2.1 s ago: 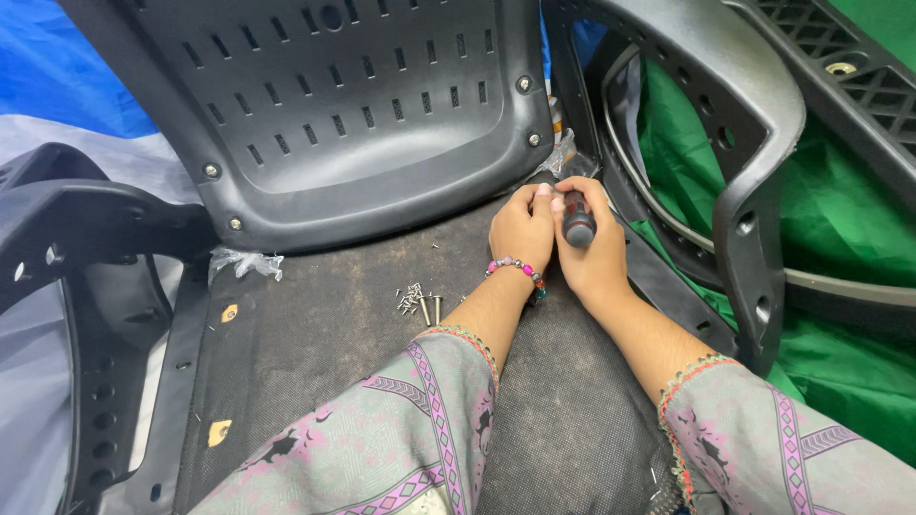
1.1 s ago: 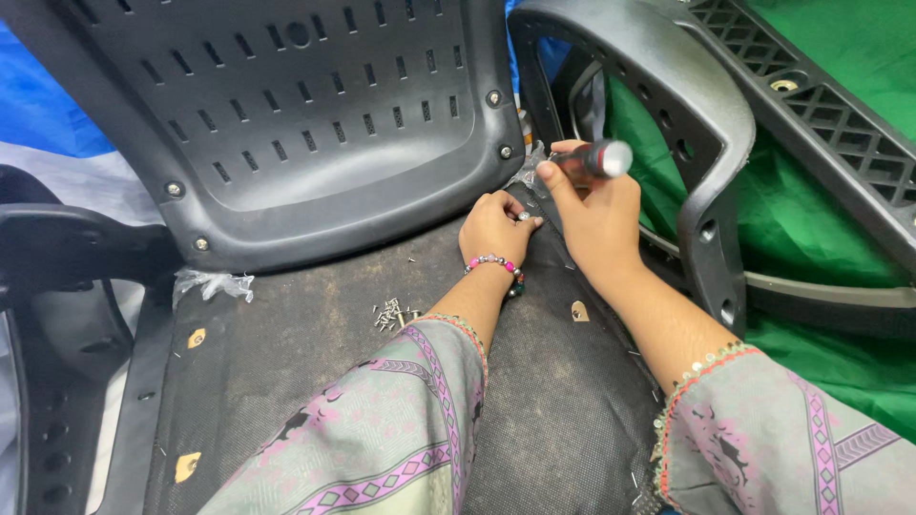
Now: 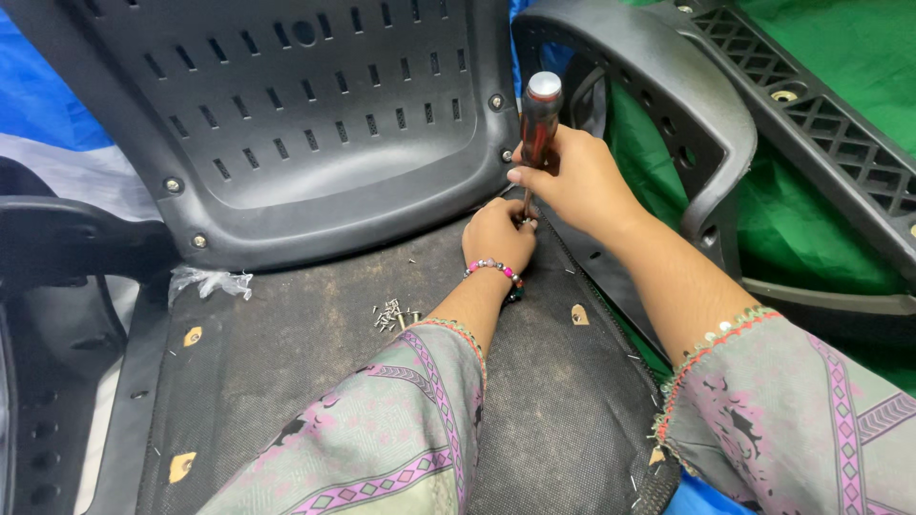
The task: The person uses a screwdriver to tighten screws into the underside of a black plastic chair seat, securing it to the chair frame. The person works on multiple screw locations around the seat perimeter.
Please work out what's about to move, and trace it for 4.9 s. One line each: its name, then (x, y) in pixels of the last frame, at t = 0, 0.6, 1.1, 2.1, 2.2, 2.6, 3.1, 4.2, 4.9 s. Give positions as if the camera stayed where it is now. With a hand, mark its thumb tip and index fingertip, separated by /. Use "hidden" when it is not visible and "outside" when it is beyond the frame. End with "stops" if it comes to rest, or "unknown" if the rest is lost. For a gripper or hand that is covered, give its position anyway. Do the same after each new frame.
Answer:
red and black screwdriver: (535, 143) (532, 130) (528, 134) (526, 130) (521, 129) (538, 134) (501, 142) (572, 146) (555, 244)
right hand: (514, 178)/(523, 155) (508, 149)/(517, 142) (510, 170)/(526, 156) (519, 150)/(508, 148) (516, 158)/(502, 149) (513, 164)/(520, 161) (493, 176)/(512, 170) (535, 159)/(540, 160) (541, 218)/(556, 207)

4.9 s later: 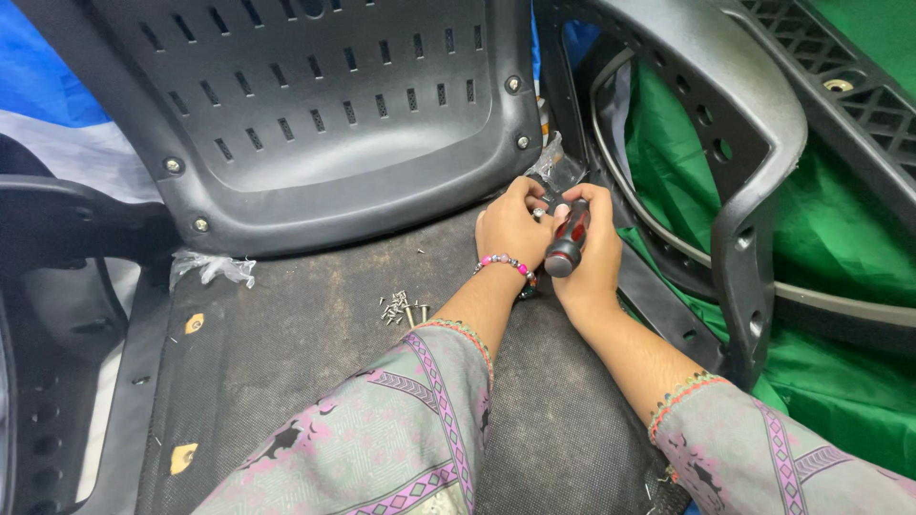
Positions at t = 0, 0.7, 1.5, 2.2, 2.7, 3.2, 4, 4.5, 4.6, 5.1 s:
red and black screwdriver: (570, 235) (571, 227) (570, 228) (598, 234) (616, 118) (591, 125) (586, 131) (591, 123) (586, 124) (563, 114)
left hand: (560, 214)/(539, 199) (558, 206)/(534, 193) (552, 212)/(535, 203) (555, 216)/(536, 192) (544, 213)/(531, 198) (540, 219)/(533, 200) (543, 218)/(536, 202) (539, 217)/(535, 203) (539, 218)/(535, 202) (547, 204)/(538, 199)
right hand: (556, 208)/(572, 196) (554, 205)/(567, 200) (551, 208)/(563, 201) (571, 201)/(582, 190) (574, 124)/(582, 132) (557, 138)/(570, 139) (548, 142)/(565, 143) (556, 133)/(568, 137) (550, 135)/(564, 141) (544, 140)/(551, 118)

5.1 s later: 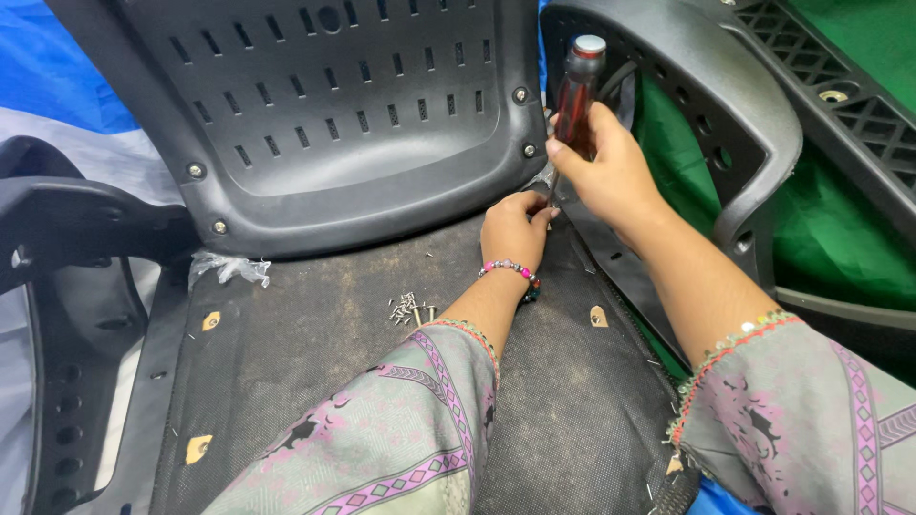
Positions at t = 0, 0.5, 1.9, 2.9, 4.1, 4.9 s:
right hand: (552, 146)/(559, 124) (541, 158)/(569, 144) (550, 152)/(575, 141) (545, 155)/(553, 134) (542, 157)/(569, 144) (540, 153)/(546, 139)

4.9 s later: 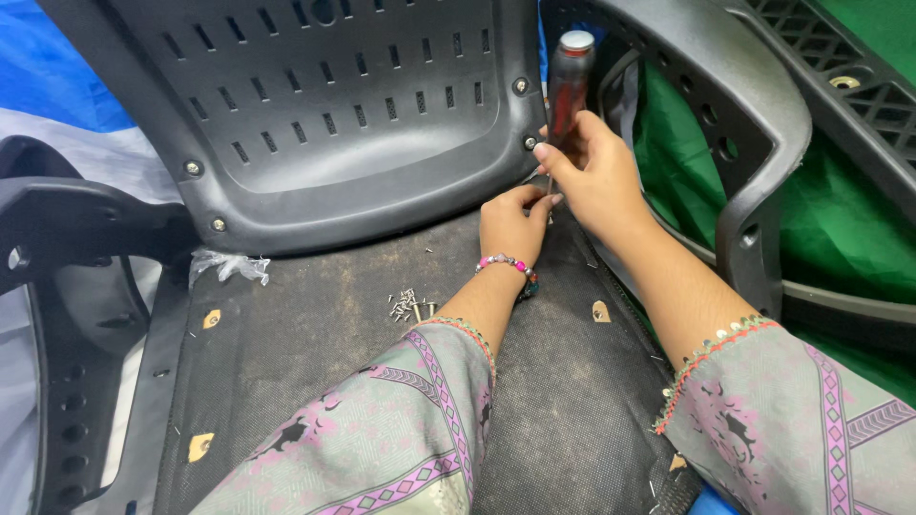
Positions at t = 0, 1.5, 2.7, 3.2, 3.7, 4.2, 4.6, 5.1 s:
right hand: (541, 150)/(547, 136) (539, 160)/(562, 149) (532, 159)/(549, 140) (540, 153)/(552, 140) (545, 154)/(542, 129) (546, 151)/(545, 132) (541, 152)/(570, 137) (539, 155)/(561, 143)

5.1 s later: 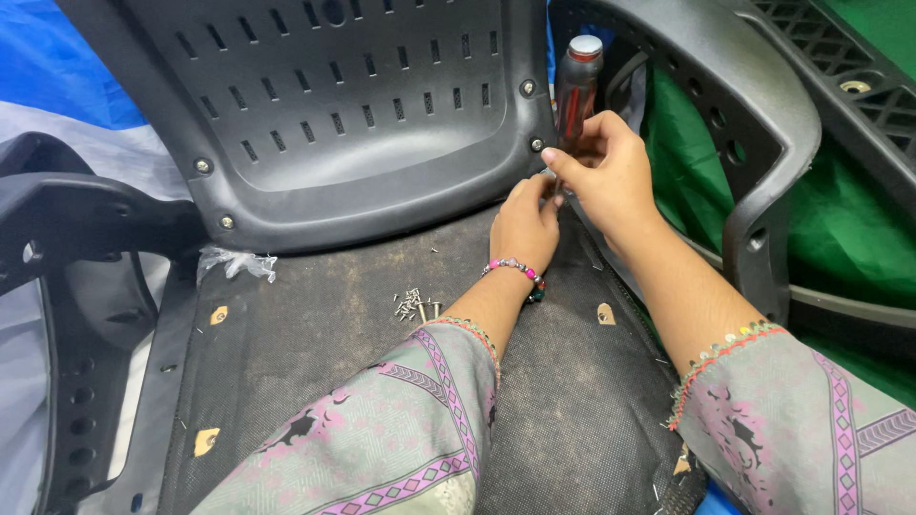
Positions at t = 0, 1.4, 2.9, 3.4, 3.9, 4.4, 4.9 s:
red and black screwdriver: (571, 117) (561, 116) (587, 124) (606, 115) (577, 118) (565, 122) (574, 119)
right hand: (547, 154)/(569, 143) (548, 158)/(567, 143) (550, 148)/(555, 132) (570, 140)/(593, 131) (544, 147)/(574, 136) (543, 156)/(566, 143) (547, 156)/(570, 142)

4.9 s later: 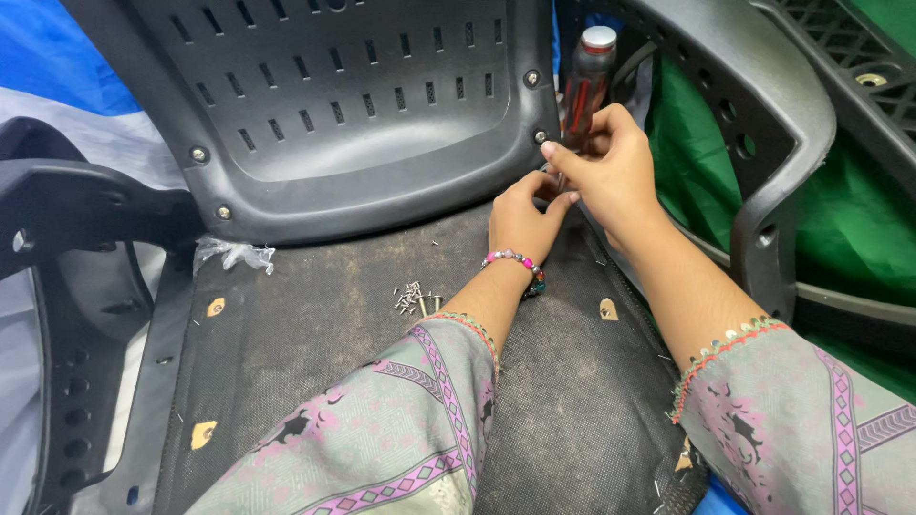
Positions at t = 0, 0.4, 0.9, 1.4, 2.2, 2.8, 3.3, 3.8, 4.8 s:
right hand: (550, 147)/(574, 134) (561, 145)/(561, 129) (568, 138)/(564, 128) (565, 131)/(562, 123) (564, 153)/(555, 118) (555, 129)/(554, 121) (564, 136)/(564, 122) (568, 129)/(565, 122) (545, 153)/(555, 135)

